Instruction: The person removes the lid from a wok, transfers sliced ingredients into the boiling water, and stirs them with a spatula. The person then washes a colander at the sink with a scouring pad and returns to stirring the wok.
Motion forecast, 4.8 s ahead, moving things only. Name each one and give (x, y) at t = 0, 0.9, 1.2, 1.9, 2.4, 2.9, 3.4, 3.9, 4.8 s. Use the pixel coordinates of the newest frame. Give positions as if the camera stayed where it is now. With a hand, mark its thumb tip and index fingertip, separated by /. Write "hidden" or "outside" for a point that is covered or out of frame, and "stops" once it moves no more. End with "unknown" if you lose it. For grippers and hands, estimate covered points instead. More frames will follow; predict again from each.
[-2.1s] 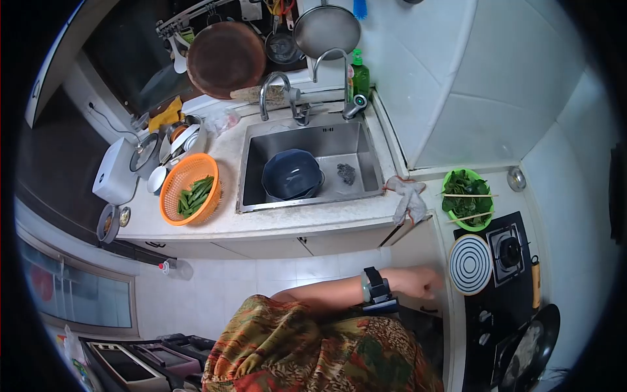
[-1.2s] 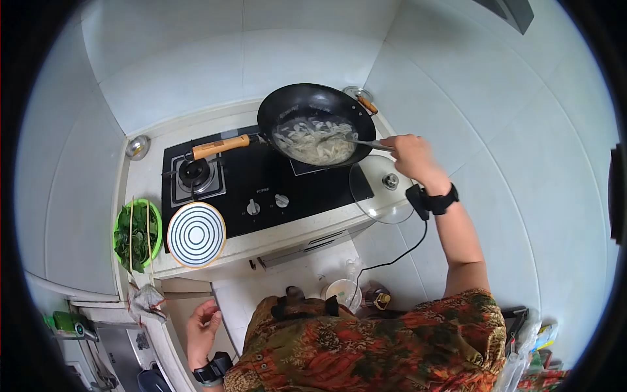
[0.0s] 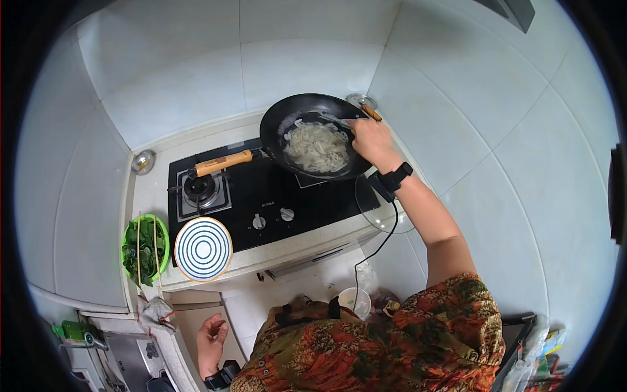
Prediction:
metal spatula: (343, 122) (352, 150) (347, 155) (379, 151) (356, 156) (368, 139) (358, 157) (349, 160) (347, 159)
left hand: (226, 324)/(220, 314) (233, 318)/(228, 309) (233, 318)/(229, 308) (232, 317)/(228, 308) (234, 319)/(229, 310) (235, 324)/(229, 315) (238, 324)/(233, 314) (235, 325)/(230, 316) (244, 320)/(241, 310)
right hand: (358, 134)/(351, 125) (389, 163)/(385, 153) (387, 165)/(383, 155) (402, 164)/(401, 165) (382, 168)/(380, 176) (389, 156)/(387, 156) (384, 179)/(377, 164) (375, 179)/(371, 165) (370, 180)/(374, 166)

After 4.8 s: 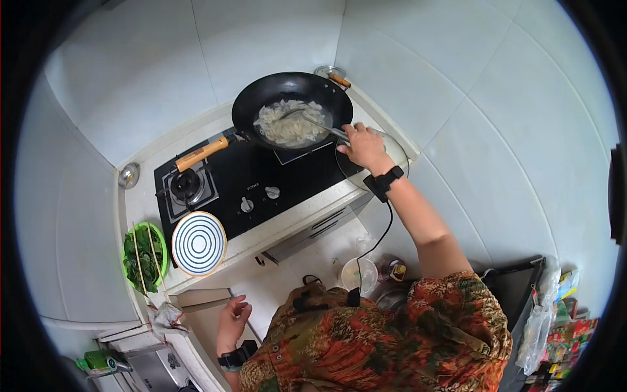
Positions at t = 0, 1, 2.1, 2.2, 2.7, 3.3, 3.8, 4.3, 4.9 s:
metal spatula: (319, 124) (309, 132) (329, 145) stops
left hand: (249, 305)/(244, 296) (242, 312)/(237, 303) (241, 320)/(235, 311) (234, 327)/(227, 318) (223, 391)/(216, 388) (237, 390)/(231, 388) (241, 377)/(234, 375) (232, 370)/(226, 365) (233, 321)/(233, 311)
right hand: (345, 141)/(347, 126) (340, 159)/(336, 141) (298, 306)/(289, 294) (292, 310)/(283, 297) (238, 323)/(228, 322) (248, 318)/(237, 319) (257, 316)/(246, 315) (260, 315)/(252, 311) (340, 331)/(344, 325)

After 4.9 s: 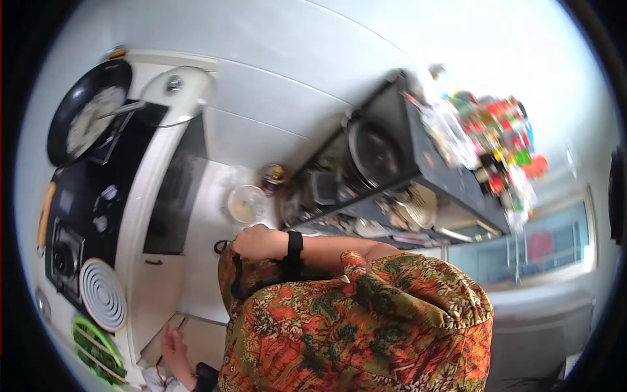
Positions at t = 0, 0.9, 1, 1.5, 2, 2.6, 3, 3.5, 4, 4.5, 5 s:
cream plastic colander: (415, 206) (414, 213) (410, 214) (384, 231) (198, 240) outside outside outside outside outside outside
left hand: (174, 330)/(168, 322) (292, 276)/(278, 269) (303, 275)/(290, 267) (300, 254)/(289, 245) (172, 330)/(162, 320) outside outside outside outside outside outside
right hand: (247, 257)/(246, 249) (416, 219)/(420, 215) (415, 222)/(415, 220) (414, 236)/(414, 234) (229, 278)/(224, 272) outside outside outside outside outside outside

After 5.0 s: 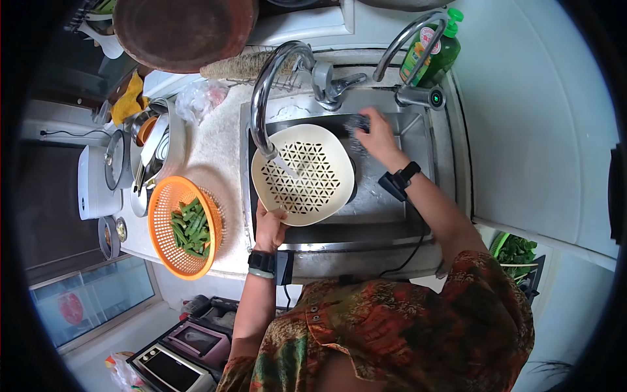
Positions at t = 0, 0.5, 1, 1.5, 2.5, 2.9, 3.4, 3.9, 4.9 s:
cream plastic colander: (303, 174) (306, 168) (317, 169) (293, 148) (314, 174) (306, 168) (310, 178) (292, 184) (303, 187)
steel wool scouring pad: (357, 125) (304, 139) (283, 169) (305, 166) (293, 203) (369, 128) (366, 179) (338, 174) (272, 163)
left hand: (283, 214)/(278, 189) (289, 211)/(276, 175) (288, 210)/(283, 177) (272, 190)/(254, 158) (279, 204)/(279, 177) (278, 192)/(276, 178) (292, 209)/(294, 200) (273, 156)/(289, 151) (305, 203)/(304, 186)
right hand: (358, 127)/(361, 111) (304, 140)/(309, 139) (286, 168)/(280, 156) (313, 163)/(312, 159) (294, 202)/(279, 192) (370, 115)/(357, 101) (341, 157)/(339, 153) (324, 193)/(304, 176) (284, 170)/(272, 157)

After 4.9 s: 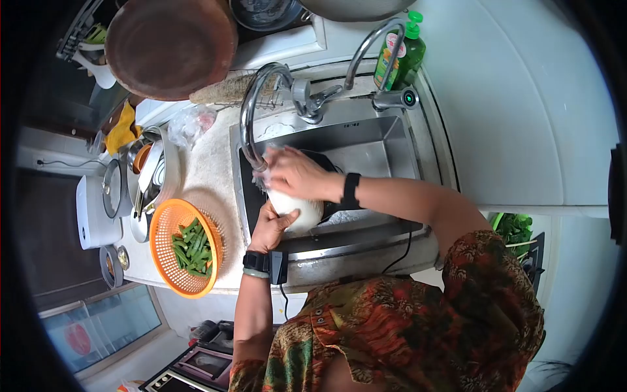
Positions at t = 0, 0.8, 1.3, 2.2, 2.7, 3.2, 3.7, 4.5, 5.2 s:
cream plastic colander: (294, 196) (276, 185) (282, 190) (287, 194) (287, 199) (270, 191) (279, 189) (279, 172) (310, 201)
steel wool scouring pad: (263, 176) (283, 140) (283, 141) (273, 162) (275, 146) (286, 178) (320, 141) (356, 96) (351, 101)
left hand: (297, 210)/(294, 196) (262, 207)/(252, 190) (265, 209)/(257, 194) (280, 198)/(273, 180) (272, 211)/(267, 190) (233, 197)/(245, 183) (238, 200)/(244, 184) (306, 191)/(301, 181) (324, 211)/(325, 197)
right hand: (275, 182)/(262, 171) (285, 141)/(284, 136) (290, 140)/(287, 139) (281, 164)/(273, 153) (277, 144)/(275, 141) (290, 180)/(284, 167) (325, 137)/(325, 130) (333, 112)/(325, 86) (323, 154)/(339, 141)

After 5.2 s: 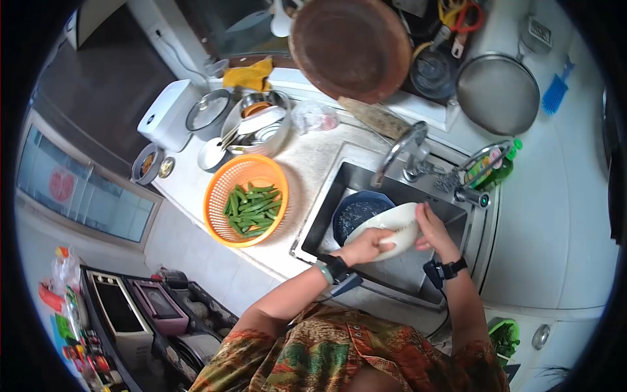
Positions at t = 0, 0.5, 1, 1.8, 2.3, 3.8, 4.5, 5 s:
cream plastic colander: (386, 231) (407, 250) (398, 250) (411, 250) (463, 308) (468, 292) (463, 293) (467, 311)
left hand: (395, 243)/(399, 235) (367, 230)/(367, 203) (351, 262)/(365, 250) (389, 277)/(407, 282) (437, 328)/(453, 323) (439, 314)/(457, 304) (437, 315)/(453, 303) (438, 329)/(456, 319)
right hand: (419, 204)/(427, 203) (436, 256)/(439, 246) (416, 275)/(431, 263) unknown

